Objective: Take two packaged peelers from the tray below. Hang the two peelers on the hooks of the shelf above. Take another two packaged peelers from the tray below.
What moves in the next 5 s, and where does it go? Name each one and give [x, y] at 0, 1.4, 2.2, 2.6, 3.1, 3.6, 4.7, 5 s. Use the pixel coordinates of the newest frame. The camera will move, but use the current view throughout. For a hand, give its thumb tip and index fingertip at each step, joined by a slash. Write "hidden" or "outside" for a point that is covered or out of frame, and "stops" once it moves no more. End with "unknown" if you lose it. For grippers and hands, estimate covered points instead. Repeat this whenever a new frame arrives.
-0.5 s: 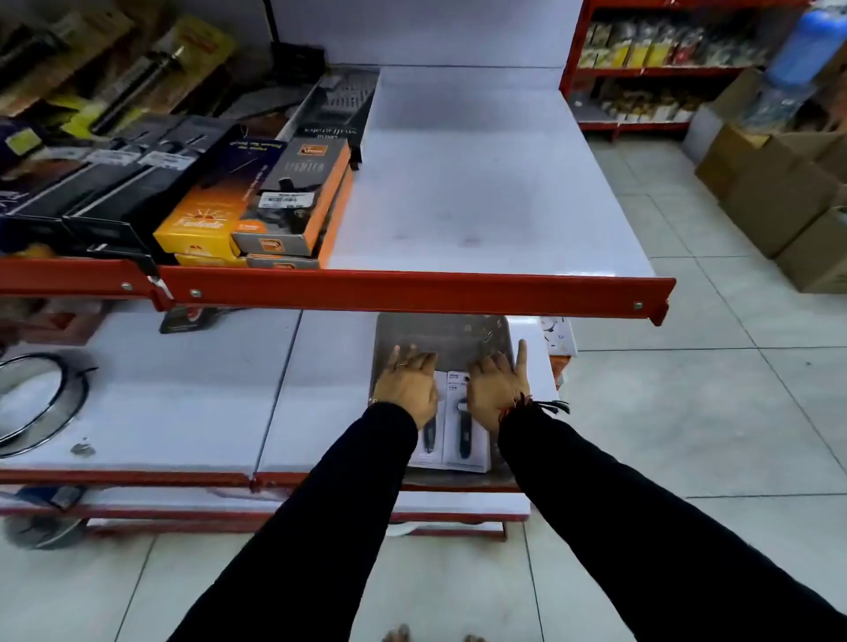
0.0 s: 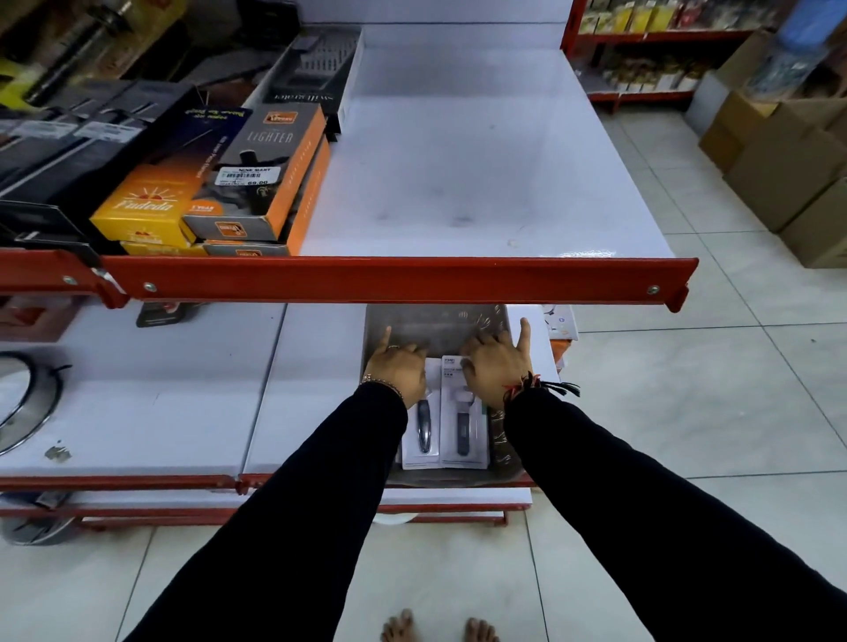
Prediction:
packaged opener with dark rounded handle: [422, 416] [384, 185] [374, 214] [374, 224] [368, 217] [357, 205] stops
packaged opener with dark flat handle: [463, 414] [513, 184] [445, 212] [444, 225] [444, 208] stops
left hand: [422, 368]/[425, 349] [349, 13]/[374, 23] [360, 120]/[370, 140] [354, 146]/[373, 150] [399, 156]/[391, 66] [405, 399]/[414, 339] [414, 366]/[420, 356] [415, 355]/[420, 354]
right hand: [469, 361]/[469, 350] outside/[526, 19] [443, 127]/[434, 136] [445, 141]/[443, 151] [450, 153]/[454, 91] [471, 404]/[461, 354] [465, 362]/[464, 347] [479, 353]/[463, 346]

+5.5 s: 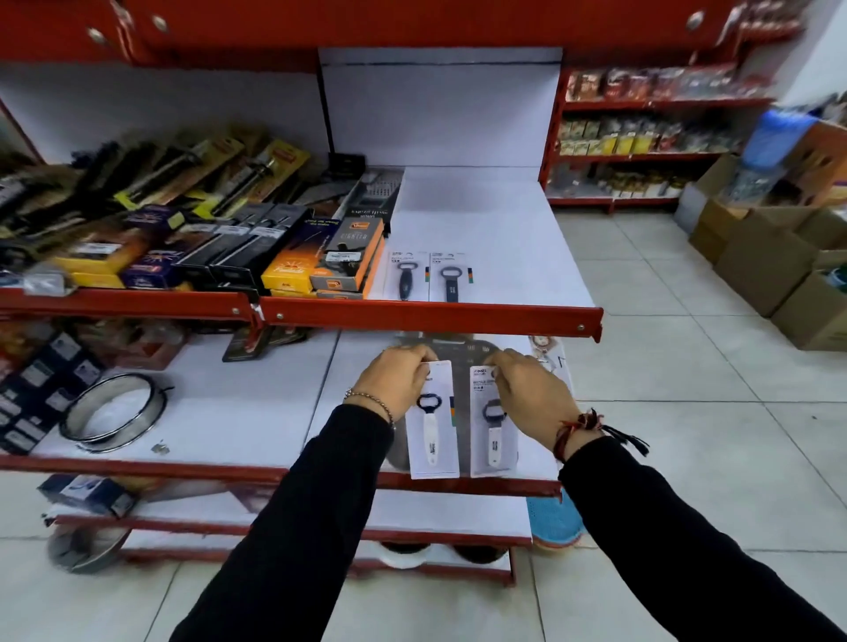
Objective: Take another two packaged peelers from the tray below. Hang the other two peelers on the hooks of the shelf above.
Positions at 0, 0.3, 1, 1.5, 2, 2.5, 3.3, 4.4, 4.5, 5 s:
packaged opener with white rounded handle: [431, 420] [457, 357] [494, 256] [490, 273] stops
packaged opener with white flat handle: [494, 422] [527, 353] [550, 243] [541, 265] [541, 280] stops
left hand: [424, 361]/[433, 359] [451, 282]/[461, 278] [486, 207]/[492, 212] [482, 236]/[489, 240] [486, 238]/[490, 247] [483, 231]/[481, 229] [410, 298]/[411, 262] [471, 269]/[465, 243] [484, 277]/[481, 248] [508, 293]/[501, 265]
right hand: [503, 369]/[487, 362] [550, 278]/[529, 273] [559, 191]/[540, 194] [545, 221]/[529, 222] [537, 240]/[523, 245] [533, 225]/[523, 224] [449, 292]/[449, 261] [508, 266]/[512, 238] [524, 277]/[525, 250] [541, 289]/[538, 262]

